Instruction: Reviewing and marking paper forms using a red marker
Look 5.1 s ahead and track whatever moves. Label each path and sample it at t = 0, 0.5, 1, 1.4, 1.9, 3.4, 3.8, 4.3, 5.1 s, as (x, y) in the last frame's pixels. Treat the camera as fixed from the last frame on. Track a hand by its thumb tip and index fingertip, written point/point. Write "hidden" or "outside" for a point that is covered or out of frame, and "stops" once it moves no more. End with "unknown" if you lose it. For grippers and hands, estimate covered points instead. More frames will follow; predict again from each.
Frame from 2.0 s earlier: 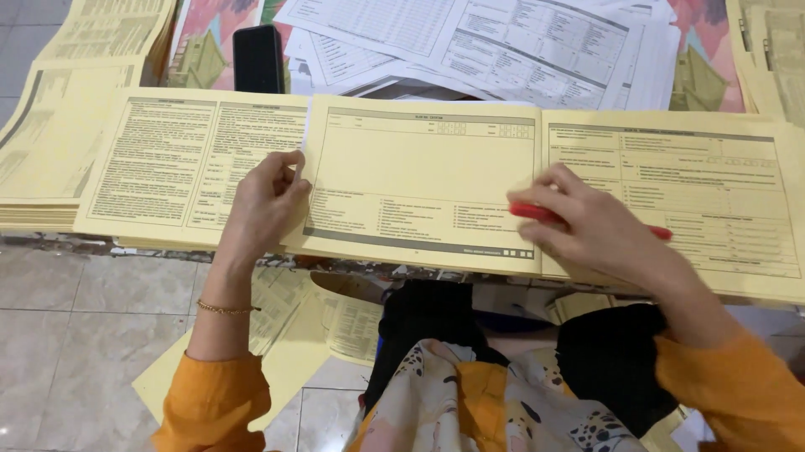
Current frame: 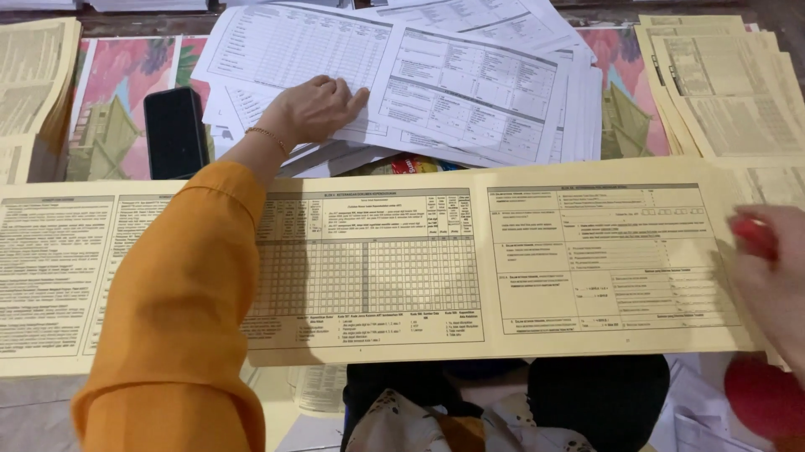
red marker: (752, 235) (494, 120) (472, 108) (609, 75) (731, 394) hidden (407, 324) (591, 289) (582, 287)
white printed form: (387, 78) (380, 68) (385, 72) (484, 68) (487, 278) (545, 274) (454, 264) (434, 265) (432, 263)
left hand: (342, 111)/(358, 98) (354, 96)/(351, 94) (372, 116)/(352, 97) (297, 87)/(315, 94) (227, 325)/(237, 287) (303, 294)/(294, 242) (313, 278)/(299, 237) (307, 269)/(290, 230) (307, 266)/(292, 227)
right hand: (692, 238)/(712, 194) (426, 148)/(442, 108) (439, 130)/(426, 93) (531, 85)/(549, 106) (673, 386)/(646, 346) (739, 273)/(734, 287) (350, 314)/(359, 319) (507, 275)/(515, 229) (509, 267)/(525, 234)

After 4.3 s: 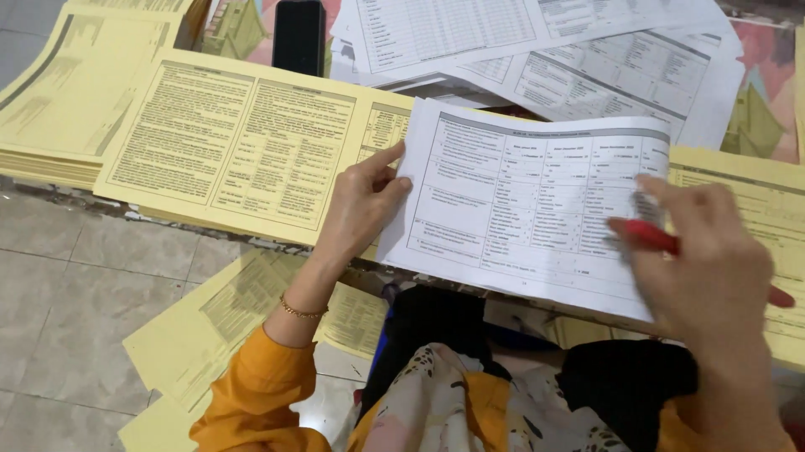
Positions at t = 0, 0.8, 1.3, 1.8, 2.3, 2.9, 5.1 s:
red marker: (698, 260) (678, 264) (706, 217) outside outside outside hidden
long yellow form: (396, 176) (396, 176) (396, 176) (487, 192) (485, 195) (487, 205) (612, 253)
white printed form: (528, 207) (544, 206) (559, 207) (424, 183) (432, 188) (434, 184) (513, 211)
left hand: (409, 179)/(398, 142) (405, 179)/(402, 138) (379, 209)/(405, 146) (301, 164)/(301, 124) (310, 161)/(309, 123) (312, 157)/(313, 121) outside/(797, 203)
right hand: (605, 232)/(630, 187) (601, 230)/(631, 200) (650, 189)/(641, 175) (796, 217)/outside (787, 217)/outside outside outside

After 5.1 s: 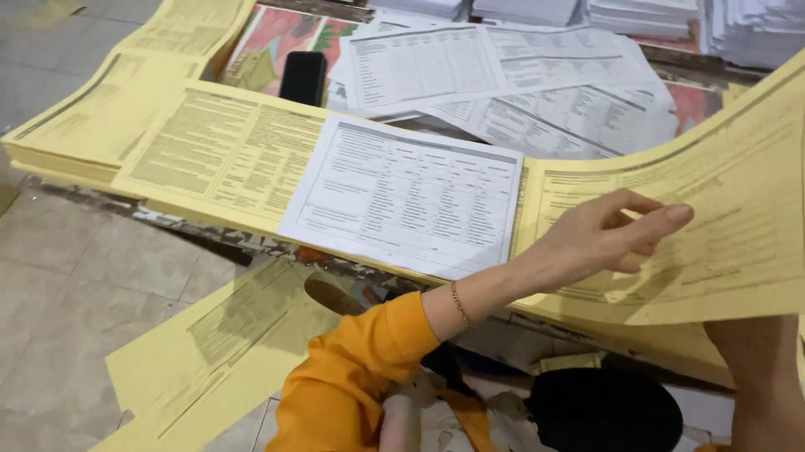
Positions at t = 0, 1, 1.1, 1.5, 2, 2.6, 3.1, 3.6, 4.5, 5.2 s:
red marker: hidden (596, 279) (619, 311) (674, 383) (554, 279) (556, 262) hidden hidden outside hidden
long yellow form: (428, 207) (485, 218) (482, 215) (497, 207) (405, 205) (402, 213) hidden hidden outside outside
white printed form: (405, 195) (405, 195) (405, 195) (405, 195) (300, 139) hidden hidden hidden hidden hidden
left hand: (681, 212)/(670, 220) (507, 160)/(554, 186) (552, 190)/(573, 192) (541, 192)/(540, 173) (312, 172)/(303, 146) (309, 160)/(307, 140) (500, 377)/(521, 375) (579, 358)/(576, 359) (587, 373)/(593, 365) (525, 393)/(529, 388)
right hand: (775, 226)/(771, 220) (545, 292)/(570, 209) (529, 318)/(581, 231) (592, 317)/(604, 293) (485, 271)/(502, 225) (521, 255)/(502, 229) unknown

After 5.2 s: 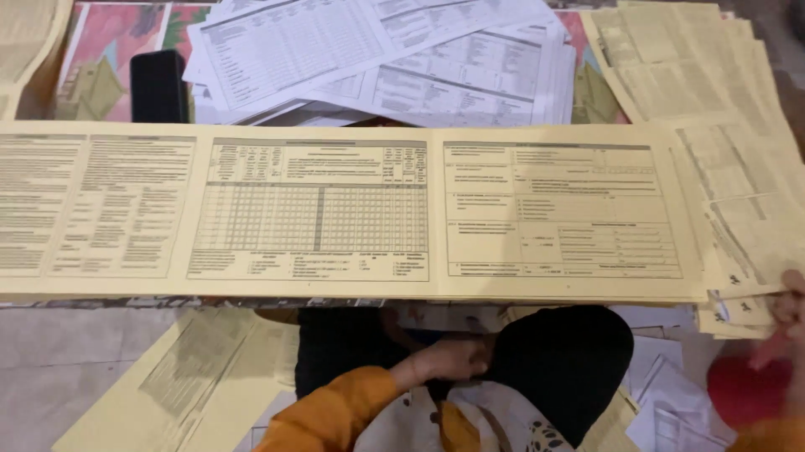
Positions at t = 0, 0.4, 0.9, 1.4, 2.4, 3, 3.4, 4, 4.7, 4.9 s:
red marker: hidden hidden (680, 236) (673, 232) (670, 348) (514, 320) (404, 300) (356, 301) (563, 259) (557, 253)
long yellow form: (692, 136) (610, 99) stops
white printed form: (384, 31) (384, 31) (368, 29) (375, 14) (435, 243) (458, 237) (434, 223) (410, 232) (420, 229) (410, 227)
left hand: (485, 367)/(489, 359) (350, 161)/(364, 156) (362, 66)/(363, 65) (357, 34)/(362, 45) (163, 296)/(186, 252) (197, 236)/(204, 210) (295, 244)/(287, 209) (300, 239)/(297, 206) (293, 233)/(286, 202) (276, 248)/(273, 199)

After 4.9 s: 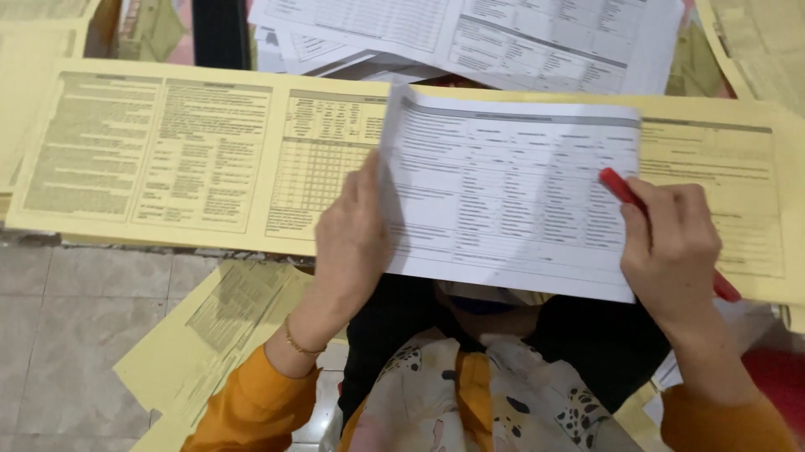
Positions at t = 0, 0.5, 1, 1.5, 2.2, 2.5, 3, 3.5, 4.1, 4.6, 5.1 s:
red marker: (669, 235) (627, 193) (801, 113) outside outside outside (543, 201) (588, 229) hidden hidden hidden
long yellow form: (371, 173) (371, 173) (393, 176) (385, 174) (390, 179) (389, 176) (393, 146) (385, 171) (509, 131) (673, 128) outside
white printed form: (509, 195) (464, 182) (362, 169) (356, 170) (359, 170) (360, 171) (272, 103) hidden hidden hidden hidden
white printed form: (453, 28) (453, 28) (453, 28) (453, 28) (453, 28) (453, 28) (453, 28) (453, 28) (453, 28) (453, 28) (454, 9)
left hand: (363, 205)/(370, 156) (306, 215)/(328, 156) (228, 172)/(225, 135) (226, 174)/(222, 140) (227, 172)/(225, 138) (226, 171)/(223, 137) (255, 186)/(255, 127) (273, 167)/(267, 135) (278, 43)/(283, 18) (393, 68)/(417, 60) (425, 56)/(464, 35)
right hand: (635, 200)/(634, 182) (574, 176)/(555, 152) (751, 138)/(775, 100) (757, 138)/(792, 125) outside outside (462, 193)/(489, 128) (521, 253)/(510, 207) (712, 267)/(724, 261) unknown

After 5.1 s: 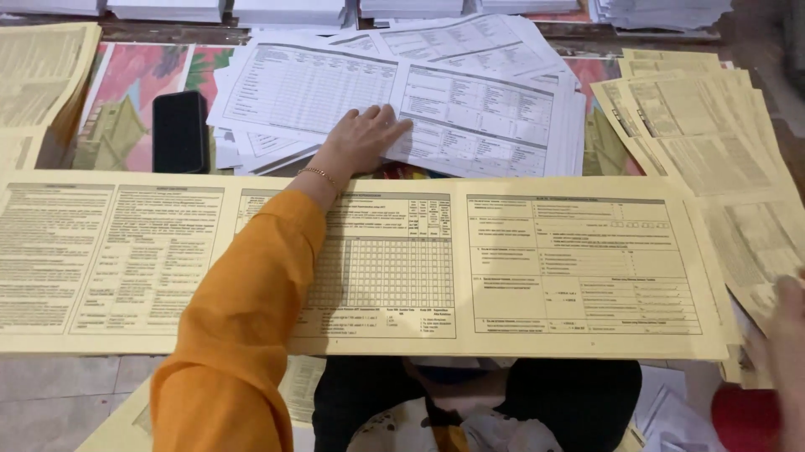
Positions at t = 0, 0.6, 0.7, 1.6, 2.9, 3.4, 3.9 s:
red marker: hidden (734, 314) (735, 318) (716, 291) (582, 295) (639, 262) (696, 228)
white printed form: (396, 107) (397, 108) (396, 107) (393, 102) (462, 142) (522, 214) (500, 266)
left hand: (375, 144)/(407, 125) (401, 142)/(404, 122) (386, 118)/(396, 115) (411, 87)/(409, 70) unknown
right hand: (779, 283)/(771, 286) (695, 275)/(703, 258) (698, 282)/(706, 260) (698, 281)/(704, 266) (571, 270)/(580, 270) unknown

